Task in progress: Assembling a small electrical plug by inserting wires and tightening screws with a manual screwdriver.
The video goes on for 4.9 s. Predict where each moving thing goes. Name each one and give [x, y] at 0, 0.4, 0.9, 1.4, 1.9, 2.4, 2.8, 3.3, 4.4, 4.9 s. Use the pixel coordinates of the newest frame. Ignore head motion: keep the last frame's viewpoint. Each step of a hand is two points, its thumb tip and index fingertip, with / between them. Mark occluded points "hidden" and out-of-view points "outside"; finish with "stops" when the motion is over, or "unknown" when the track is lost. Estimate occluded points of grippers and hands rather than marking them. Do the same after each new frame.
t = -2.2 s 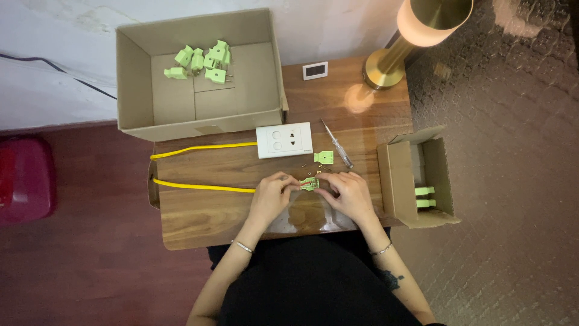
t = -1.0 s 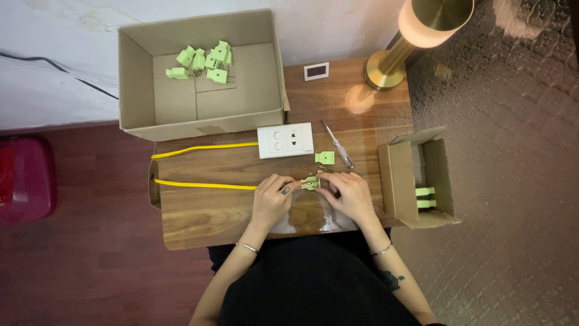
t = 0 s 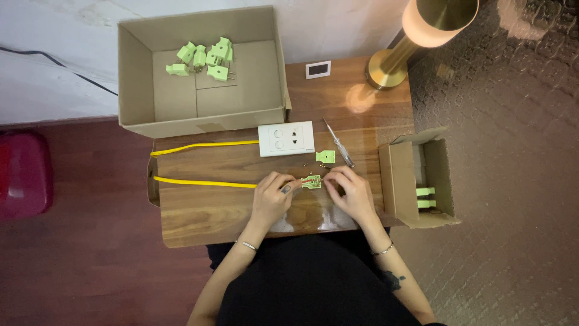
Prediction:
brass plug prong: [324, 166] [324, 166] [324, 166] [325, 166] [322, 173] [322, 178] [322, 179] hidden [322, 179] [322, 179]
right hand: [326, 181]/[325, 180] [328, 185]/[323, 187] [326, 187]/[323, 187] [331, 171]/[330, 169] [330, 174]/[329, 174] [327, 177]/[325, 178] [325, 180]/[325, 179] [317, 183]/[318, 182] [326, 168]/[322, 157] [325, 164]/[325, 156]

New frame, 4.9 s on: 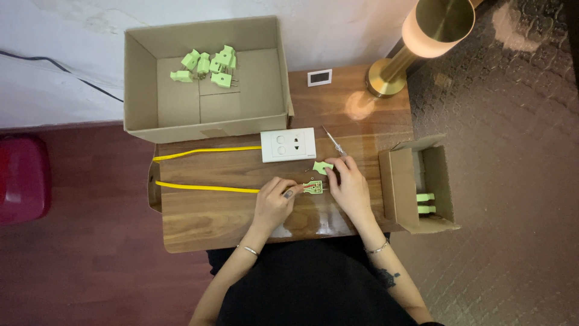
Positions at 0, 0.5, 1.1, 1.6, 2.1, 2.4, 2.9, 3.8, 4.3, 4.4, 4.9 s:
green plug cover: [322, 168] [322, 167] [319, 183] [314, 186] [314, 187] [314, 187] [314, 193] hidden hidden hidden hidden
left hand: [296, 186]/[301, 188] [296, 186]/[300, 188] [295, 186]/[301, 187] [299, 187]/[300, 187] [299, 187]/[300, 188] [299, 188]/[300, 189] [312, 196]/[312, 185] [309, 191]/[312, 190] [309, 194]/[311, 196] [309, 195]/[311, 196] [309, 177]/[310, 180]
right hand: [327, 170]/[326, 162] [324, 176]/[326, 160] [321, 192]/[321, 176] [317, 194]/[316, 180] [317, 194]/[314, 181] [317, 194]/[315, 181] [317, 197]/[317, 190] [320, 193]/[320, 185] stops

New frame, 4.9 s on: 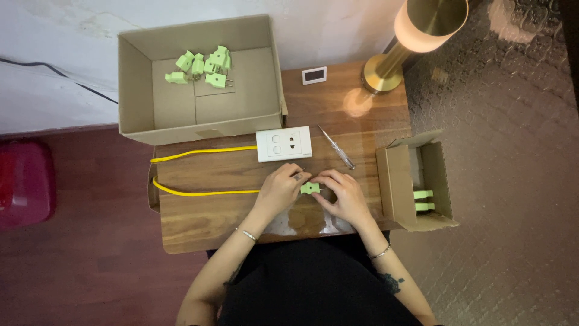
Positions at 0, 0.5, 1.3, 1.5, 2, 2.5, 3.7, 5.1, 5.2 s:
left hand: [304, 176]/[306, 179] [302, 176]/[298, 179] [296, 177]/[291, 182] [294, 180]/[293, 178] [297, 180]/[294, 179] [308, 191]/[306, 187] stops

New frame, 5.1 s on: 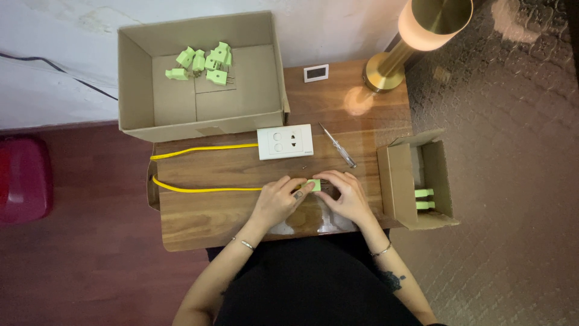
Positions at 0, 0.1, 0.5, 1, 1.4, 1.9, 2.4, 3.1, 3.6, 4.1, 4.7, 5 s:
green plug body: [314, 185] [315, 186] [308, 176] [300, 159] [300, 160] [305, 161] stops
green plug cover: hidden hidden [310, 177] [300, 159] [300, 160] [305, 161] stops
clear-handled screwdriver: [337, 146] [337, 146] [337, 146] [337, 146] [337, 146] [337, 146] [337, 146] [336, 144] [339, 156] [332, 182] stops
left hand: [306, 190]/[310, 187] [306, 191]/[310, 188] [306, 188]/[306, 177] [302, 166]/[301, 158] [302, 165]/[301, 158] [306, 170]/[305, 163] stops
right hand: [314, 193]/[314, 178] [314, 194]/[315, 178] [329, 174]/[321, 169] [310, 170]/[307, 167] [309, 169]/[311, 170] [310, 165]/[309, 165] [310, 164]/[309, 166] [337, 156]/[341, 150] [344, 165]/[349, 162] [336, 189]/[337, 184] [334, 189]/[334, 184] [337, 191]/[341, 184]

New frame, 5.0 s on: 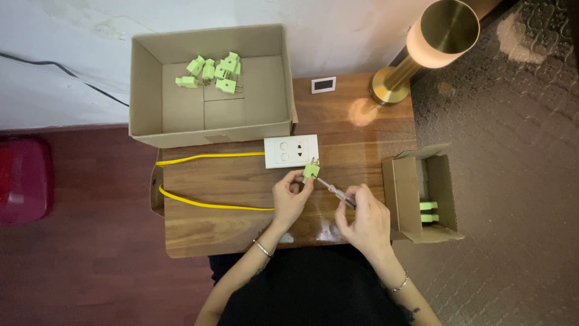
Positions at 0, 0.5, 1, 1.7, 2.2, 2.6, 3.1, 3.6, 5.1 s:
right hand: [343, 203]/[347, 197] [342, 196]/[342, 184] [341, 198]/[340, 182] [341, 195]/[340, 179] [338, 192]/[342, 177] [340, 194]/[341, 181] [338, 195]/[342, 192] [333, 190]/[342, 184] [334, 191]/[339, 190]

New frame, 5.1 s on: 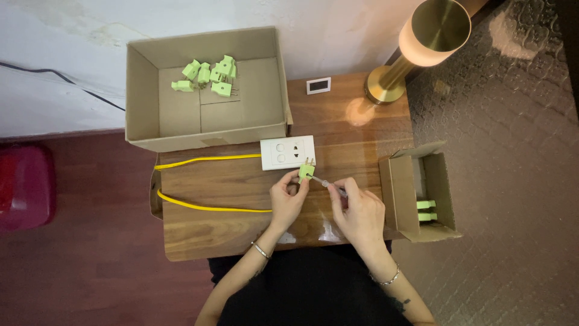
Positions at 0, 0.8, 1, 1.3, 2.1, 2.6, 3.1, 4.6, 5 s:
clear-handled screwdriver: [329, 186] [328, 186] [329, 186] [332, 187] [331, 187] [329, 187] [329, 187] [348, 168] [346, 154]
right hand: [331, 191]/[336, 190] [330, 189]/[338, 191] [330, 189]/[340, 192] [336, 196]/[337, 192] [336, 195]/[336, 190] [329, 191]/[338, 193] [330, 196]/[333, 189] [354, 179]/[360, 179] [347, 165]/[354, 166]

